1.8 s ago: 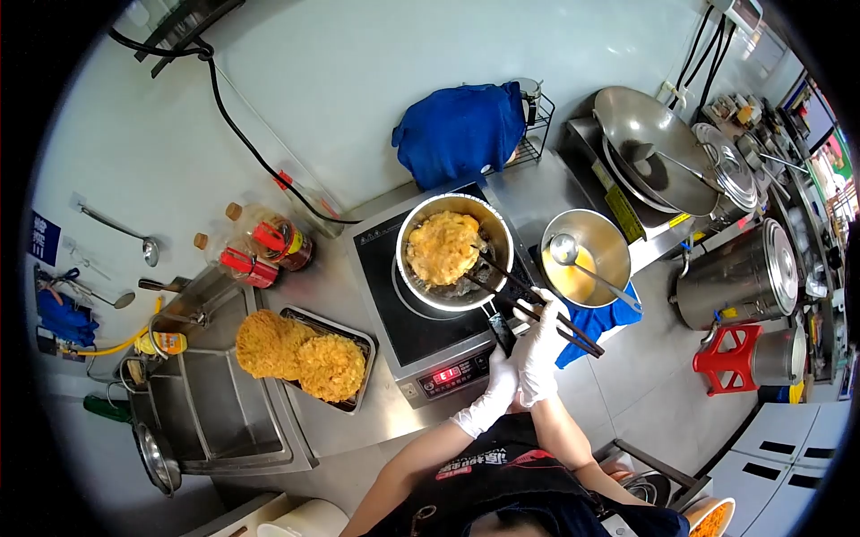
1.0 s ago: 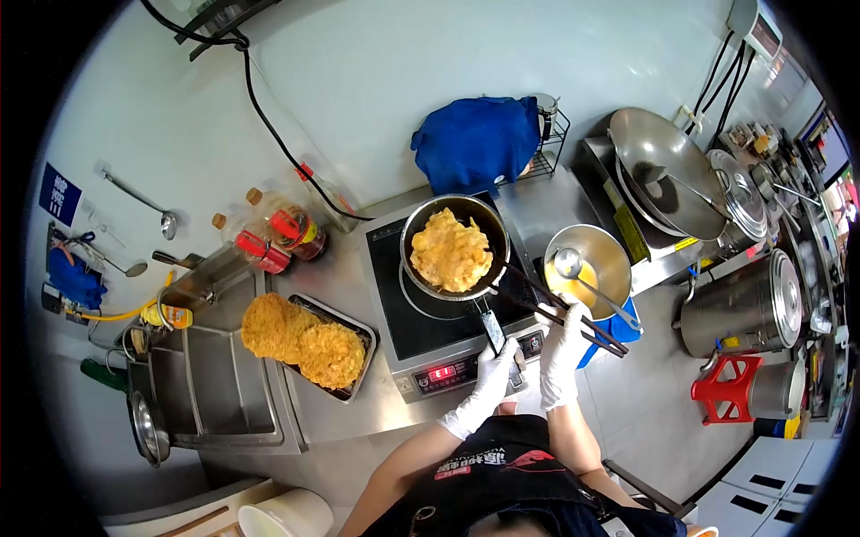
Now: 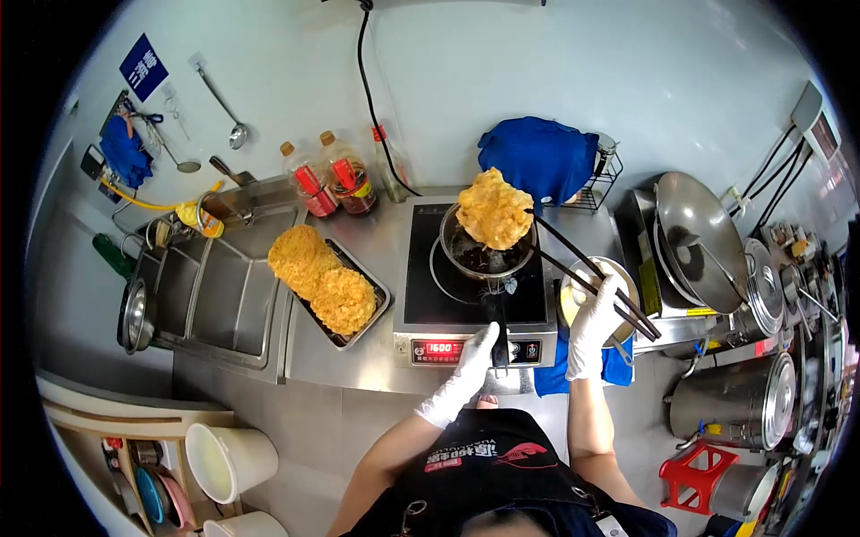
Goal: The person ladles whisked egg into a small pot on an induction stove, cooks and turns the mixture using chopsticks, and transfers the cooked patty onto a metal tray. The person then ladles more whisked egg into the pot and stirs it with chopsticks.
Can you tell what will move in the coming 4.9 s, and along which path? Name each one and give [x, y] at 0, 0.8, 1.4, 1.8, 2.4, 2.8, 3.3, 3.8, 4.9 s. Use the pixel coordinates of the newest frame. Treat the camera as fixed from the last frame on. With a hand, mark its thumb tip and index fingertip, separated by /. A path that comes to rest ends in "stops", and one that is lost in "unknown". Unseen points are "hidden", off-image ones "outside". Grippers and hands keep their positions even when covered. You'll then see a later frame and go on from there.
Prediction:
long dark chopsticks: [593, 278] [592, 277] [596, 275] [594, 275] [597, 274] [597, 275] [596, 274] [603, 262] [603, 265]
left hand: [495, 326]/[508, 336] [386, 447]/[389, 455] [398, 428]/[400, 434] [394, 442]/[396, 450] [398, 435]/[400, 442] [398, 436]/[399, 442] [398, 436]/[400, 443] [400, 437]/[402, 444] [395, 444]/[399, 452]
right hand: [615, 277]/[602, 266] [616, 274]/[603, 263] [621, 269]/[604, 259] [619, 269]/[603, 259] [621, 268]/[603, 258] [621, 264]/[604, 257] [620, 264]/[603, 258] [629, 254]/[610, 246] [627, 255]/[609, 248]

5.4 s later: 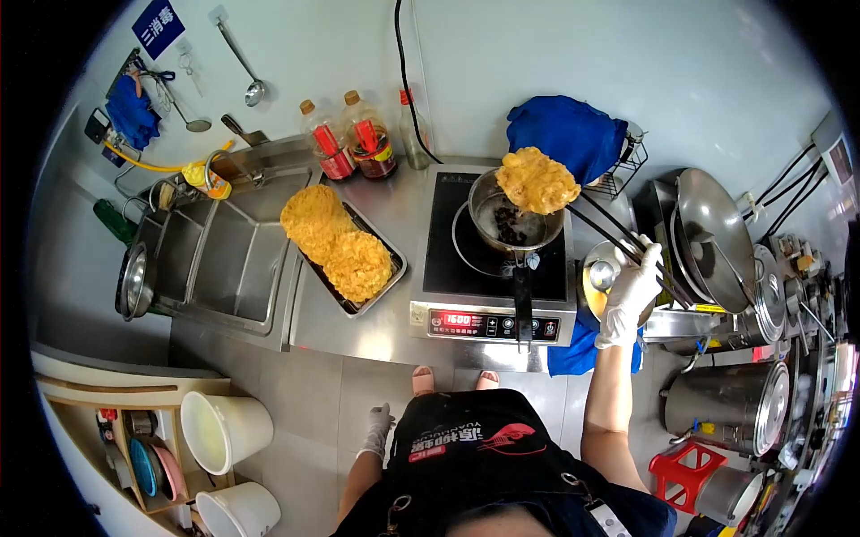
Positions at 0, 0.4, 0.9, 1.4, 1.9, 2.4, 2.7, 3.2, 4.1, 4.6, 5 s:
long dark chopsticks: [632, 248] [629, 252] [626, 256] [627, 254] [573, 239] [443, 262] [437, 270] [423, 289] [426, 287] [430, 281] [444, 279]
golden fried egg patty: [537, 181] [537, 173] [530, 174] [522, 168] [459, 178] [356, 236] [356, 240] [352, 258] stops
left hand: [386, 402]/[387, 409] [379, 390]/[379, 398] [374, 388]/[373, 396] [376, 387]/[375, 395] [371, 393]/[373, 401] [351, 412]/[354, 421] [341, 404]/[344, 413] [333, 397]/[335, 405] [339, 391]/[340, 399] [342, 389]/[343, 397] [343, 384]/[344, 392]
right hand: [660, 246]/[642, 238] [659, 250]/[640, 240] [652, 253]/[634, 243] [659, 251]/[642, 237] [608, 234]/[589, 226] [466, 249]/[454, 247] [459, 256]/[446, 256] [446, 279]/[432, 279] [453, 279]/[441, 279] [458, 273]/[447, 273] [491, 273]/[482, 271]

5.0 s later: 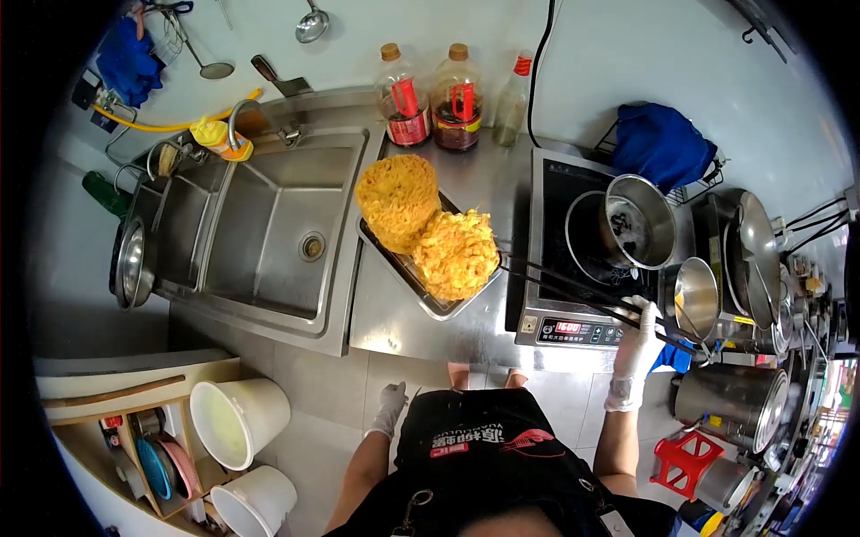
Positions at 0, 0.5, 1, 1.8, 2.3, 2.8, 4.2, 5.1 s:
long dark chopsticks: [598, 301] [582, 265] [566, 239] [590, 261] [592, 230] [590, 240] [605, 244] [606, 241]
right hand: [654, 305]/[638, 298] [630, 273]/[613, 264] [619, 237]/[601, 238] [630, 275]/[620, 262] [644, 235]/[623, 227] [634, 237]/[613, 237] [652, 233]/[635, 233] [652, 239]/[633, 240]

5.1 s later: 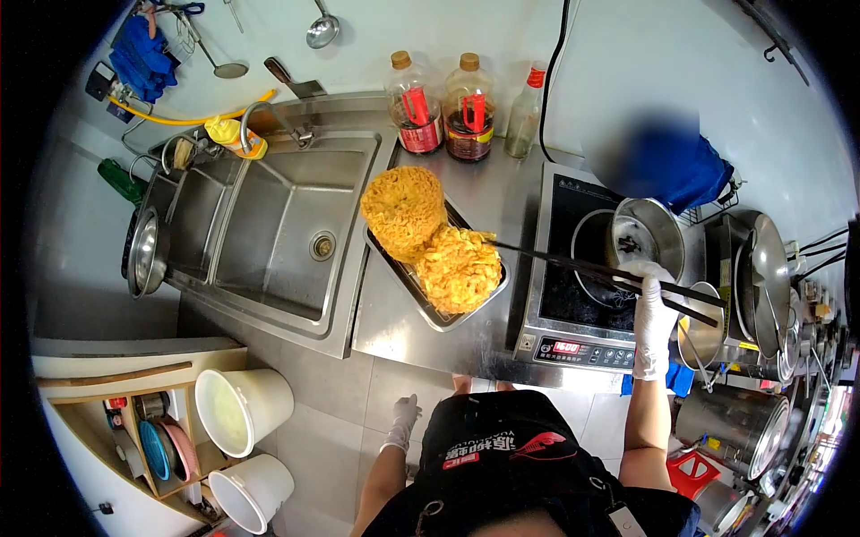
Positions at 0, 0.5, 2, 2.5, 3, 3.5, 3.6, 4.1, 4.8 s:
long dark chopsticks: [605, 273] [607, 275] [673, 364] [680, 291] [726, 302] [748, 311] [746, 309] [690, 283] [699, 308]
steel ladle: [693, 348] [693, 348] [693, 348] [705, 339] [728, 355] [718, 363] [719, 364] [725, 364] [735, 359]
steel mixing bowl of whisked egg: [699, 326] [699, 326] [699, 326] [694, 325] [722, 347] [735, 351] [733, 350] [704, 328] [700, 323]
left hand: [414, 393]/[416, 401] [410, 394]/[411, 402] [683, 367]/[687, 374] [673, 315]/[664, 302] [708, 330]/[707, 322] [724, 337]/[725, 333] [722, 336]/[723, 331] [684, 323]/[675, 301] [691, 363]/[690, 351]
right hand: [652, 275]/[633, 272] [670, 287]/[649, 274] [653, 434]/[674, 414] [717, 361]/[718, 355] [731, 390]/[734, 388] [727, 391]/[727, 389] [733, 387]/[729, 387] [745, 380]/[741, 379] [763, 373]/[758, 373]

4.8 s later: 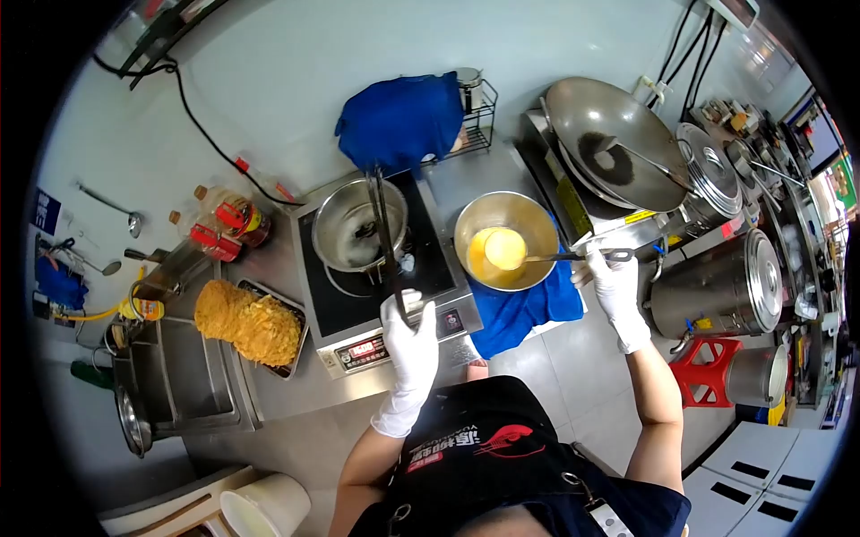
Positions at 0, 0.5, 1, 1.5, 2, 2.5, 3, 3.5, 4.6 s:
long dark chopsticks: [387, 251] [311, 294] [332, 316] [328, 348] [292, 362] [287, 363] [277, 370] [263, 385] [266, 388]
steel ladle: [537, 256] [516, 263] [528, 265] [535, 261] [531, 266] [518, 278] [442, 232] [364, 234] [345, 241]
left hand: [432, 307]/[416, 297] [341, 332]/[325, 321] [361, 347]/[355, 330] [351, 365]/[349, 355] [313, 366]/[313, 358] [309, 368]/[310, 363] [298, 378]/[300, 373] [284, 394]/[286, 388] [286, 396]/[288, 390]
right hand: [589, 246]/[584, 251] [578, 246]/[570, 255] [589, 250]/[581, 258] [596, 248]/[586, 258] [593, 253]/[584, 264] [580, 263]/[572, 273] [500, 195]/[497, 208] [381, 208]/[387, 218] [351, 218]/[356, 227]

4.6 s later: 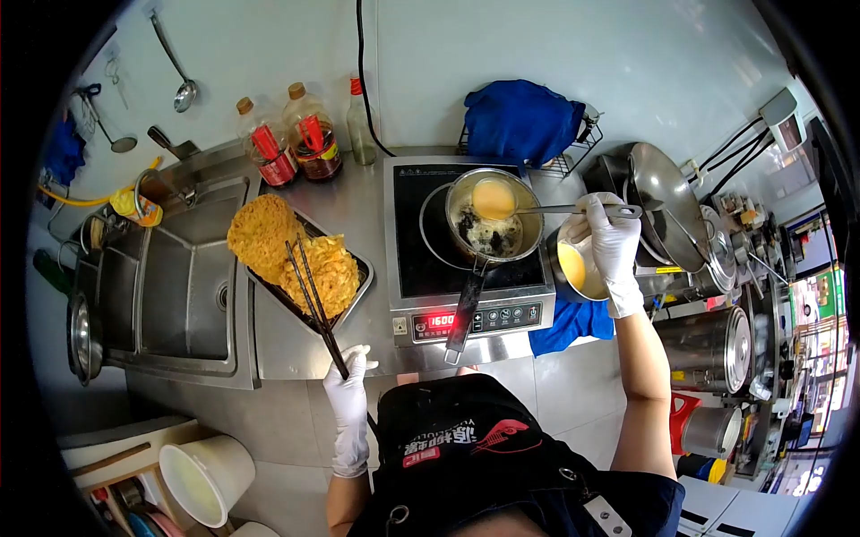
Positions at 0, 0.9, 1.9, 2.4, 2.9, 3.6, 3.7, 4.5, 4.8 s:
steel ladle: [537, 209] [524, 207] [510, 201] [511, 198] [513, 197] stops
right hand: [591, 197]/[581, 205] [579, 191]/[571, 203] [570, 185]/[560, 193] stops

